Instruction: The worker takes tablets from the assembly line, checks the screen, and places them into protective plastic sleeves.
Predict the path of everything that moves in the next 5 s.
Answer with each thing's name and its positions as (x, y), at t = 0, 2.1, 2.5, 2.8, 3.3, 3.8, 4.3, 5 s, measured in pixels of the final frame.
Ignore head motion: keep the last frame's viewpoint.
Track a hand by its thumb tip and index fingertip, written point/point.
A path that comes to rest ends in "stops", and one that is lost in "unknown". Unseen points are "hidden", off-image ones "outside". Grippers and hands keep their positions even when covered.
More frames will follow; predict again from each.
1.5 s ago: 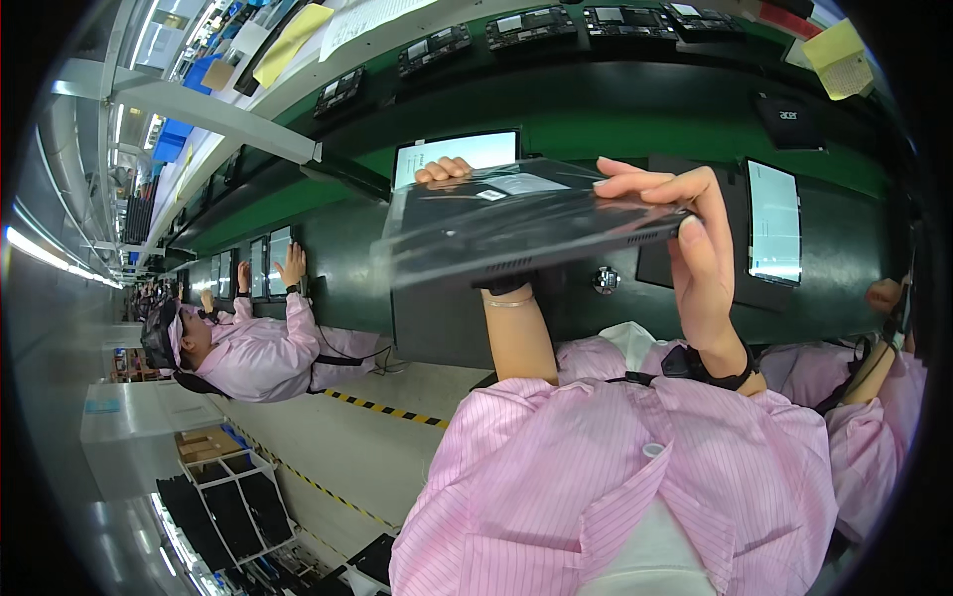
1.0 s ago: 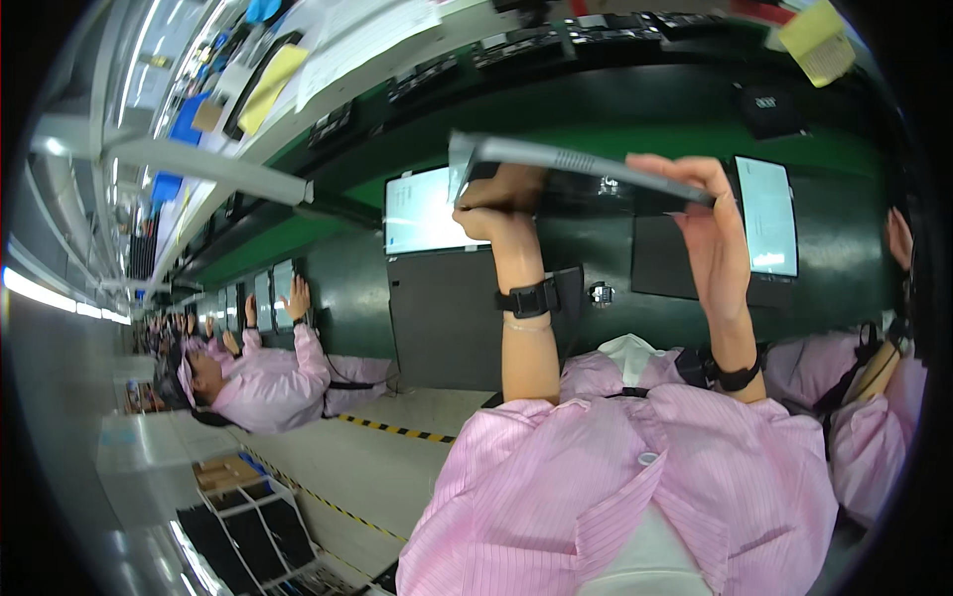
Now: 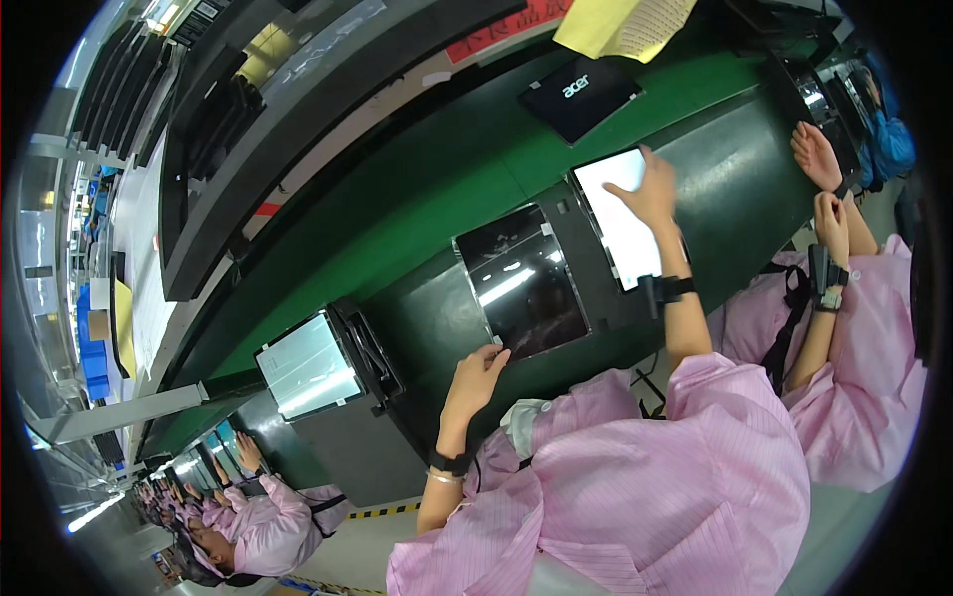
tablet with clear plastic film: (521, 283) hidden hidden hidden hidden hidden (415, 592) (415, 592)
tablet with clear plastic film: (622, 218) (431, 393) (427, 423) (429, 429) (432, 427) (430, 457) (449, 480) (567, 444)
left hand: (507, 355)/(496, 347) (394, 482)/(428, 455) (398, 518)/(429, 473) (448, 532)/(382, 459) (456, 534)/(389, 465) (385, 562)/(384, 463) (399, 534)/(428, 524) (354, 498)/(379, 497)
right hand: (612, 190)/(641, 165) (509, 293)/(505, 252) (496, 311)/(494, 269) (491, 296)/(490, 266) (494, 296)/(488, 267) (559, 343)/(543, 290) (468, 327)/(453, 371) (508, 456)/(525, 509)

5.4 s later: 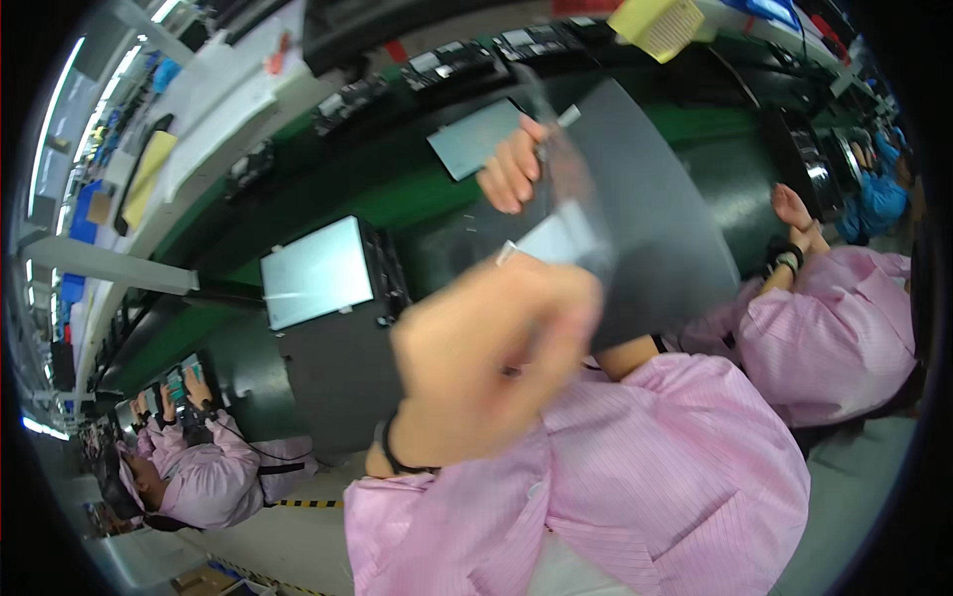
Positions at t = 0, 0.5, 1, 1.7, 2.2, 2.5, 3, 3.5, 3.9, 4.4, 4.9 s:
tablet with clear plastic film: (618, 223) (489, 251) (356, 267) (410, 390) (391, 376) (384, 346) (430, 277) (505, 214) (647, 234) (652, 227) (638, 208)
tablet with clear plastic film: (476, 139) (476, 139) (476, 139) (476, 139) (476, 139) (476, 139) (476, 139) (476, 139) (407, 153) (398, 163) (392, 170)
left hand: (574, 314)/(574, 311) (420, 273)/(440, 248) (179, 304)/(224, 296) (197, 266)/(242, 290) (216, 223)/(231, 249) (211, 271)/(246, 286) (302, 270)/(315, 269) (378, 221)/(393, 212) (409, 167)/(402, 163) (380, 201)/(364, 165) (364, 193)/(352, 161)
right hand: (535, 124)/(542, 186) (563, 152)/(553, 188) (521, 275)/(509, 219) (503, 161)/(493, 145) (565, 243)/(561, 207) (513, 420)/(495, 389) (562, 264)/(538, 253) (588, 243)/(577, 217) (706, 230)/(693, 227) (680, 172)/(675, 190) (686, 165)/(681, 183)

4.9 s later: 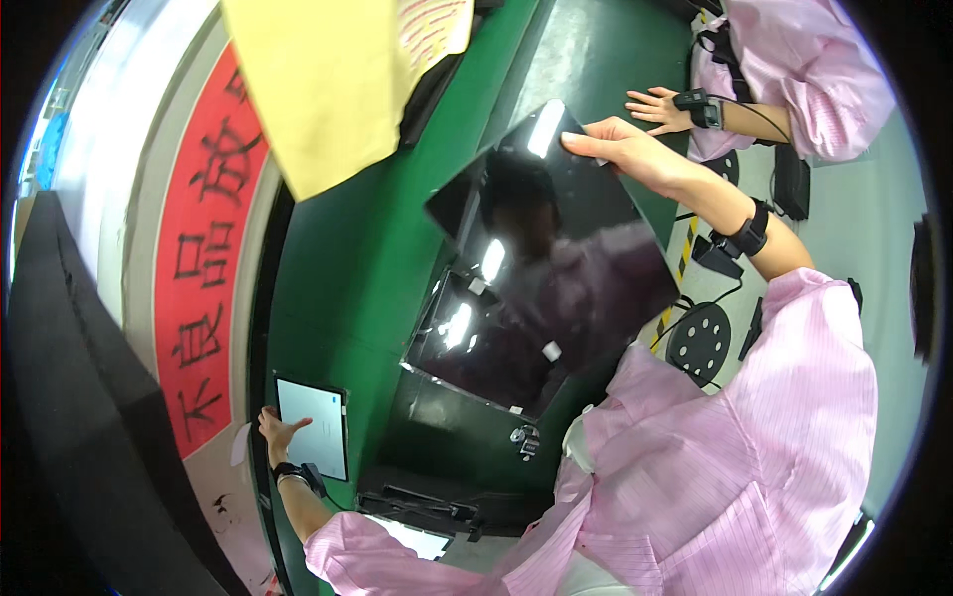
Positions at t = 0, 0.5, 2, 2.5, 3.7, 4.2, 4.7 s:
tablet with clear plastic film: (479, 350) (479, 350) (479, 350) (379, 372) (306, 446) (309, 466) hidden
tablet with clear plastic film: (551, 238) (570, 231) (573, 234) (482, 290) (350, 375) (317, 395) hidden
tablet with clear plastic film: (311, 428) (299, 448) outside outside outside outside (673, 552)
black foam tray: (542, 287) (542, 287) (534, 299) (428, 334) (332, 412) (317, 433) hidden
left hand: (309, 422)/(270, 406) (295, 440)/(269, 436) outside outside outside outside (690, 569)/(680, 563)
right hand: (568, 141)/(578, 164) (542, 203)/(538, 177) (606, 318)/(574, 296) (488, 371)/(460, 346) (376, 370)/(369, 315) (381, 405)/(340, 402) (565, 443)/(568, 433)

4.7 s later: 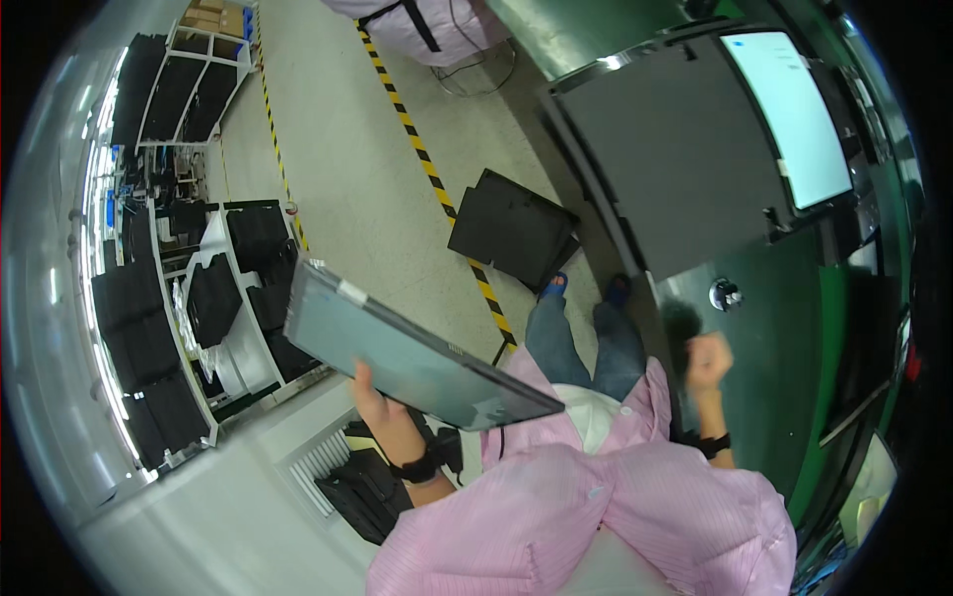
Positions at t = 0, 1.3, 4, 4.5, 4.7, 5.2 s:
tablet with clear plastic film: (417, 355) (382, 343) (748, 417) stops
tablet with clear plastic film: (789, 119) (789, 119) (789, 119) (795, 102) (793, 152) (893, 327)
black foam tray: (511, 226) (478, 279) (750, 420) stops
left hand: (356, 365)/(361, 339) (352, 312)/(354, 321) unknown
right hand: (697, 342)/(695, 346) (569, 334)/(595, 310) (801, 140)/(836, 130) (831, 135)/(845, 154) (840, 208)/(829, 219) (860, 387)/(852, 349)

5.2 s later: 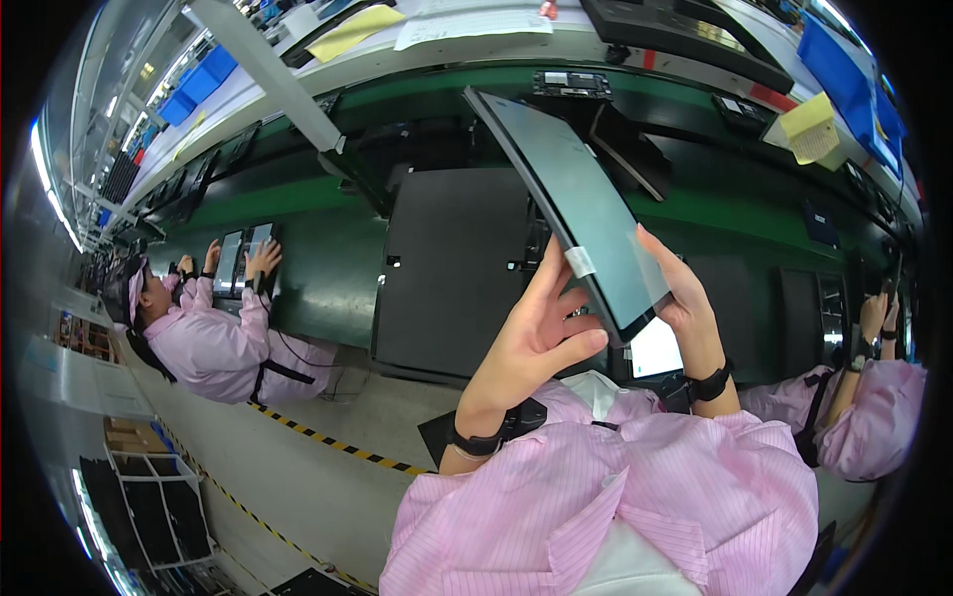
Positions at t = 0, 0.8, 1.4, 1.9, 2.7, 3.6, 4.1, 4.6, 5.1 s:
tablet with clear plastic film: (573, 209) (644, 206) (657, 193) (665, 191) (666, 191) (678, 229) (744, 263) (773, 290) (790, 264)
left hand: (604, 338)/(566, 225) (664, 356)/(650, 250) (673, 327)/(655, 227) (649, 325)/(646, 243) (639, 348)/(634, 256) (669, 198)/(668, 235) (742, 265)/(733, 282) (595, 210)/(603, 248) (691, 46)/(714, 81)
right hand: (643, 228)/(615, 232) (700, 235)/(680, 229) (708, 230)/(693, 224) (725, 220)/(711, 221) (740, 237)/(726, 234) (691, 260)/(678, 271) (699, 235)/(674, 275) (673, 211)/(688, 277) (692, 183)/(700, 234)

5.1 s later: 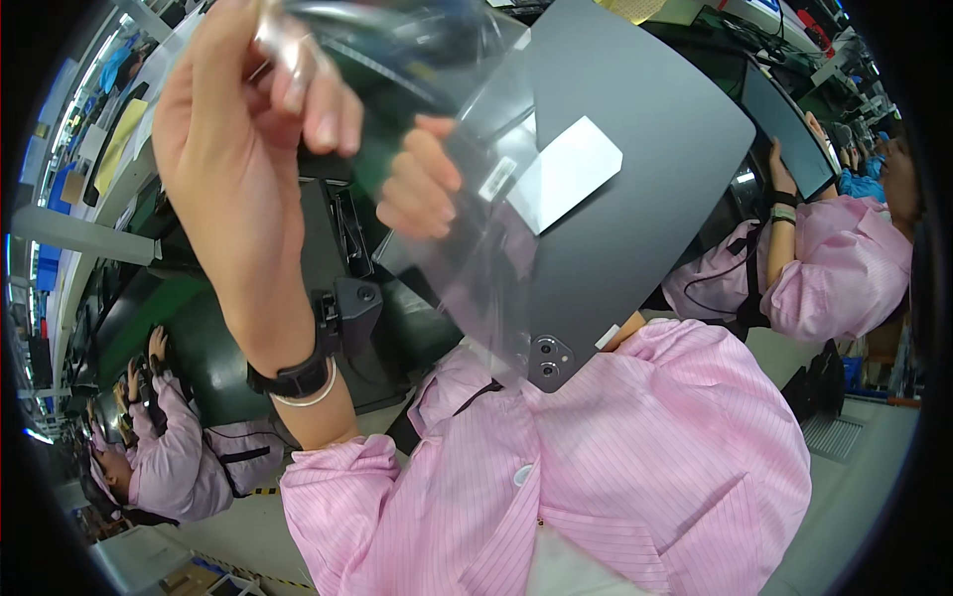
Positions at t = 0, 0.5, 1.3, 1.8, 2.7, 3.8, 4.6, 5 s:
tablet with clear plastic film: (596, 186) (568, 175) (491, 253) (312, 205) (376, 297) (357, 292) (407, 177) (502, 225)
left hand: (216, 17)/(293, 16) (624, 320)/(622, 321) (452, 68)/(471, 123) (181, 224)/(222, 222) (184, 132)/(221, 170) (192, 214)/(204, 211) (278, 215)/(290, 205) (403, 302)/(411, 257)
right hand: (436, 125)/(465, 185) (502, 112)/(487, 151) (500, 99)/(491, 146) (435, 241)/(432, 193) (440, 48)/(427, 50) (525, 251)/(483, 216) (520, 170)/(503, 143) (561, 87)/(540, 97)

